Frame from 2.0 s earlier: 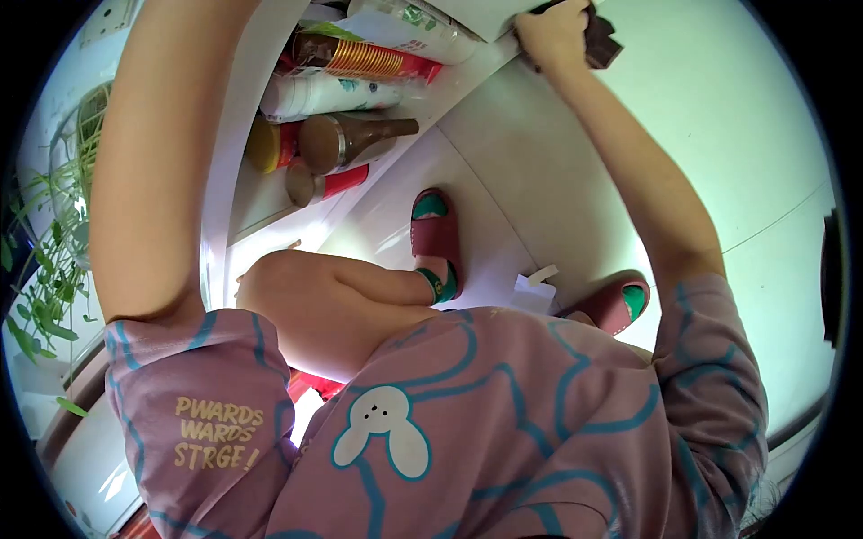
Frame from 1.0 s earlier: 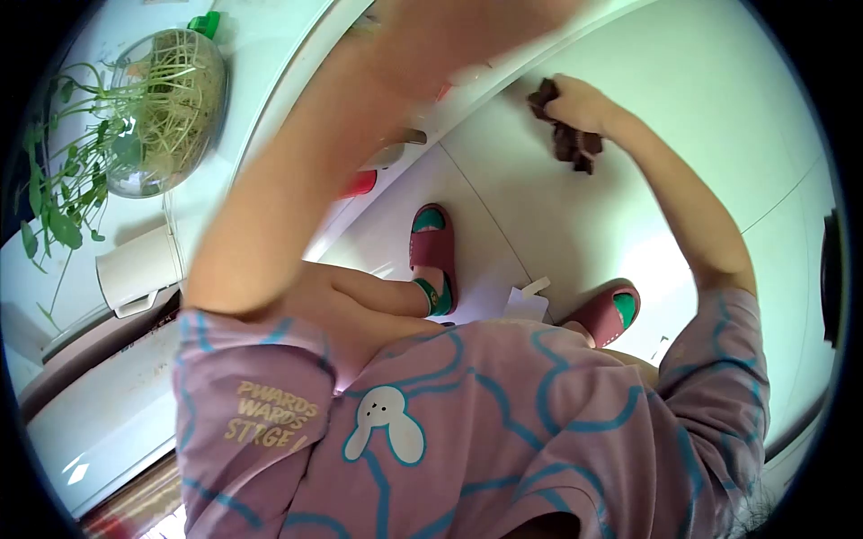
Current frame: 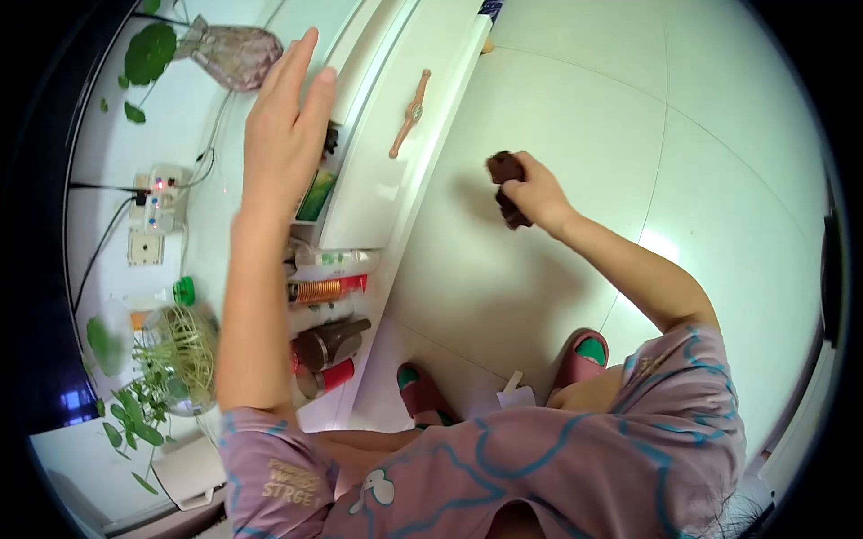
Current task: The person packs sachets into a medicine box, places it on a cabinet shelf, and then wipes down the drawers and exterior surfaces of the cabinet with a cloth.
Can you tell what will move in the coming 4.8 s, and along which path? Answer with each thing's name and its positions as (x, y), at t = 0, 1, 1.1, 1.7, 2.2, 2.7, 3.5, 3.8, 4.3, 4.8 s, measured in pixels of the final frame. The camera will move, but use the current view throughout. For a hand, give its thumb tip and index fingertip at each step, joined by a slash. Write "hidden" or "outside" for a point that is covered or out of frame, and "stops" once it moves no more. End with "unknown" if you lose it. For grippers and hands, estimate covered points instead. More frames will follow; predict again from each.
dark brown cleaning cloth: (508, 186) (441, 25) (431, 44) outside (465, 6) outside outside outside outside hidden
left hand: (328, 82)/(315, 45) (345, 84)/(345, 23) (344, 80)/(344, 22) (346, 74)/(345, 19) (337, 68)/(350, 35) (336, 97)/(359, 67) outside outside outside outside
right hand: (510, 185)/(501, 169) (391, 28)/(424, 3) (379, 52)/(416, 25) outside (407, 15)/(433, 0) outside outside outside outside outside

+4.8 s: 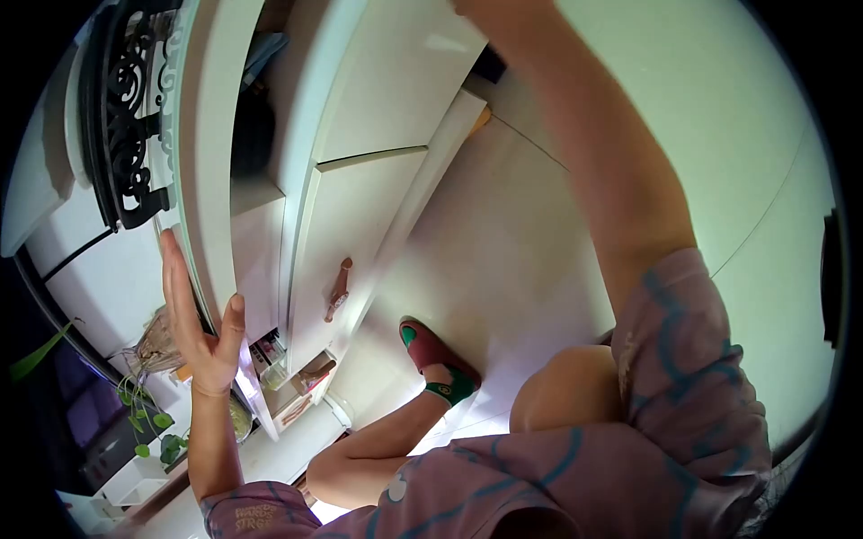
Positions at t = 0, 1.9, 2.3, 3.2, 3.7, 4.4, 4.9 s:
dark brown cleaning cloth: hidden (452, 131) (500, 81) (452, 180) (414, 227) (379, 296) (436, 206)
left hand: (239, 297)/(168, 241) (231, 293)/(171, 240) (231, 295)/(174, 239) (221, 296)/(183, 265) (224, 292)/(185, 254) (221, 290)/(190, 252) (215, 284)/(182, 246)
right hand: outside (419, 167)/(417, 156) (454, 86)/(472, 62) (422, 218)/(428, 199) (422, 201)/(419, 185) (380, 284)/(395, 266) (447, 146)/(462, 147)

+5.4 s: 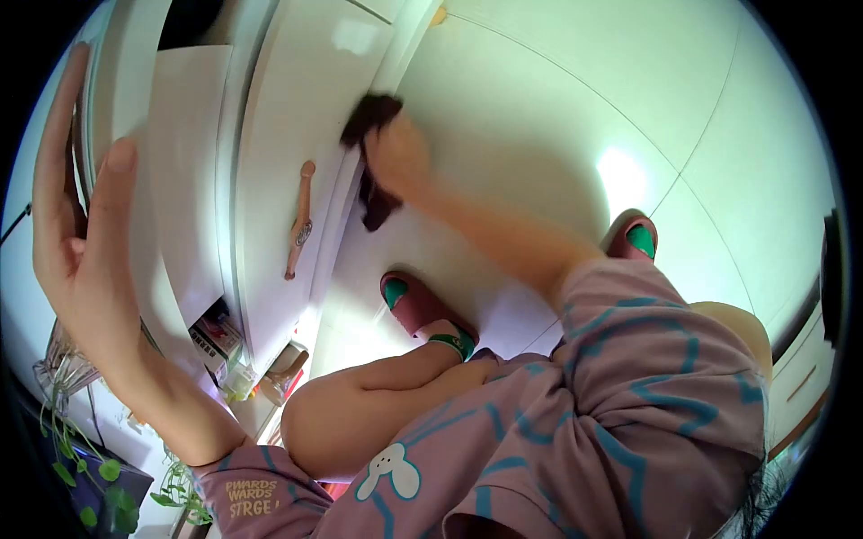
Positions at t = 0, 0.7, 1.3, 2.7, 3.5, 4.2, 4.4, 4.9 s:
dark brown cleaning cloth: (371, 146) (356, 205) (409, 111) (367, 85) (445, 106) (436, 158) (372, 154) (364, 130)
left hand: (112, 133)/(83, 71) (114, 140)/(90, 76) (118, 155)/(84, 85) (108, 140)/(79, 81) (107, 141)/(83, 77) (116, 145)/(86, 83) (121, 161)/(91, 90) (123, 171)/(95, 88)
right hand: (368, 132)/(385, 130) (330, 224)/(358, 240) (400, 29)/(418, 24) (337, 120)/(364, 83) (459, 71)/(413, 60) (432, 146)/(411, 124) (358, 163)/(347, 137) (355, 67)/(367, 41)

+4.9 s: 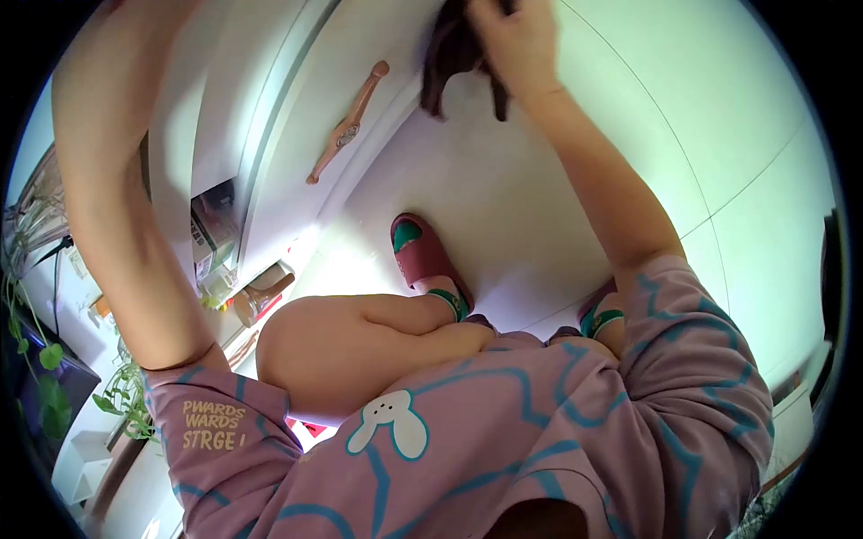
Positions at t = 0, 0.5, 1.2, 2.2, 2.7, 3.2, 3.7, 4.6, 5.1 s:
dark brown cleaning cloth: (458, 51) (416, 88) outside hidden hidden outside outside hidden hidden
right hand: outside (418, 91)/(419, 85) outside unknown

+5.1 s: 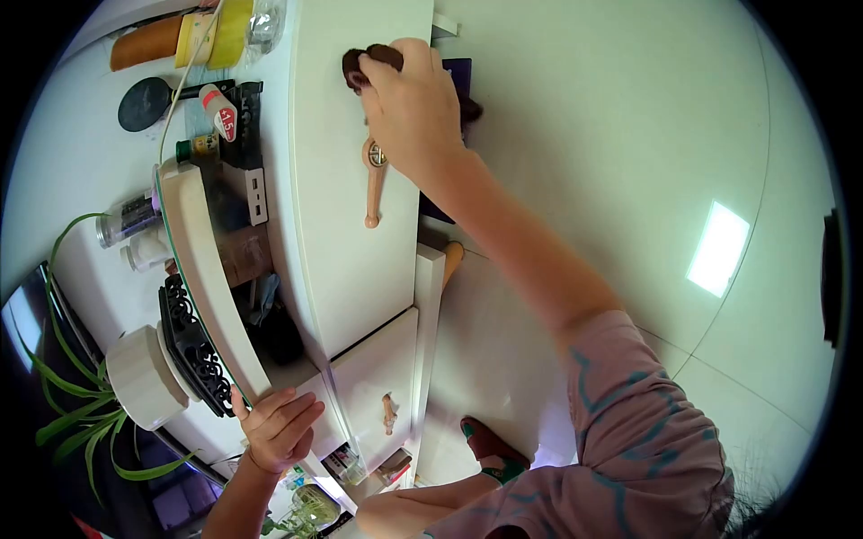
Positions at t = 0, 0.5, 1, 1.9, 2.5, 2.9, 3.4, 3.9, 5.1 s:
dark brown cleaning cloth: (375, 65) (432, 103) (445, 109) (401, 53) (421, 15) (375, 48) (297, 123) (326, 331) (188, 238)
left hand: (302, 417)/(318, 410) (298, 416)/(317, 410) (296, 417)/(312, 411) (300, 417)/(316, 416) (302, 420)/(315, 418) (303, 418)/(316, 419) (297, 414)/(310, 416) (291, 425)/(302, 428) (269, 431)/(222, 416)
right hand: (372, 93)/(371, 78) (364, 136)/(365, 126) (368, 124)/(373, 119) (399, 77)/(384, 54) (393, 2)/outside outside (289, 162)/(296, 138) (331, 353)/(330, 347) (164, 258)/(183, 191)

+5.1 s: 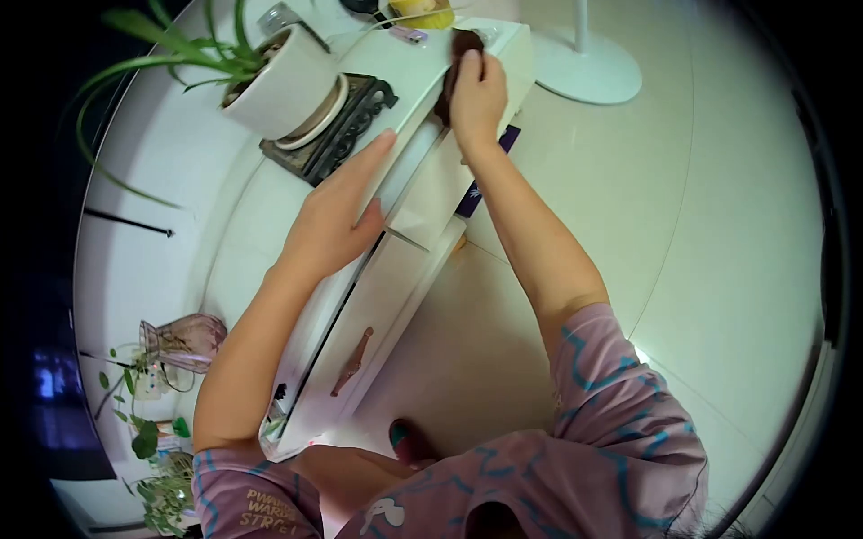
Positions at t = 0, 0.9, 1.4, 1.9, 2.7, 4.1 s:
dark brown cleaning cloth: (460, 65) (443, 107) (474, 93) (437, 133) (475, 93) (424, 136)
left hand: (369, 208)/(389, 139) (371, 202)/(372, 141) (372, 207)/(384, 145) (378, 208)/(388, 148) (382, 207)/(376, 149) (364, 202)/(380, 159)
right hand: (468, 55)/(475, 53) (430, 113)/(437, 102) (466, 39)/(449, 39) (408, 146)/(416, 128) (472, 39)/(459, 44) (410, 161)/(413, 147)

